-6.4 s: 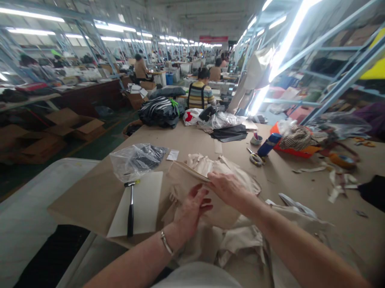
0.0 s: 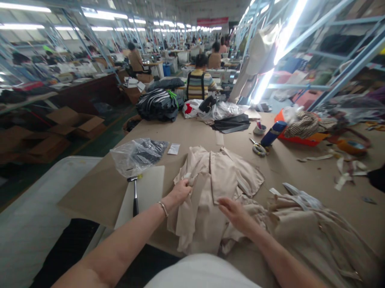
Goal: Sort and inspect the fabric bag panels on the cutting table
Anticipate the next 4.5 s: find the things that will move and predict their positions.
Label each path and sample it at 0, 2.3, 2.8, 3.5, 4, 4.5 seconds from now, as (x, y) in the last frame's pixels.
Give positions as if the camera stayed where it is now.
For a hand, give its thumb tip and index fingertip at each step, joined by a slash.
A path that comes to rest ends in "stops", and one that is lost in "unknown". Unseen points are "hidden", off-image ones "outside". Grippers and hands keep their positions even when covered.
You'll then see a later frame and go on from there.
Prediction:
beige fabric bag panel: (208, 196) (231, 223) (261, 198) (363, 260) (366, 247) (366, 247)
beige fabric bag panel: hidden hidden hidden (216, 195) (215, 190) (248, 167)
right hand: (220, 205)/(219, 203) (239, 208)/(239, 212) (260, 199)/(269, 209) (384, 221)/(376, 214) (237, 180)/(239, 176) (275, 163)/(269, 164)

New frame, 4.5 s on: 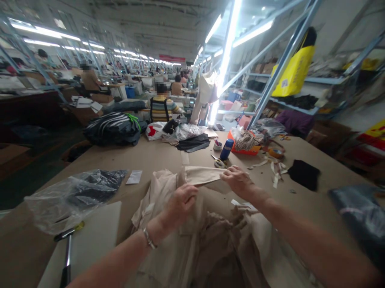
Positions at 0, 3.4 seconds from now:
beige fabric bag panel: (199, 192) (275, 250)
left hand: (194, 198)/(198, 194) (180, 250)/(177, 254)
right hand: (226, 179)/(222, 181) (200, 202)/(201, 203)

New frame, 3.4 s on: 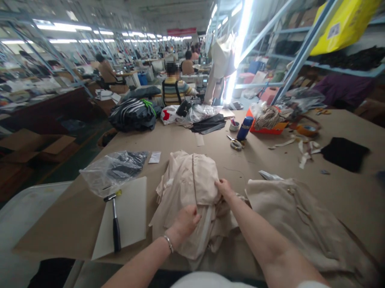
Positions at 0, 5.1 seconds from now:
beige fabric bag panel: (196, 196) (204, 221)
left hand: (198, 215)/(195, 217) (187, 195)/(191, 198)
right hand: (216, 179)/(217, 180) (215, 199)/(217, 200)

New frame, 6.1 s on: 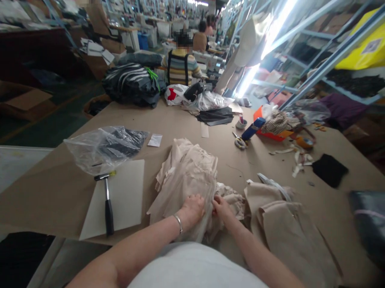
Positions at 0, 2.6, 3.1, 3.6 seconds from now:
beige fabric bag panel: (192, 192) (223, 210) (241, 202) (305, 246)
left hand: (205, 211)/(202, 203) (202, 187)/(200, 188) unknown

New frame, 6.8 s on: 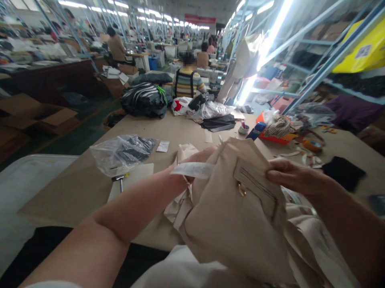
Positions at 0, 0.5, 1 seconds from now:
beige fabric bag panel: (238, 208) (266, 216) (287, 221)

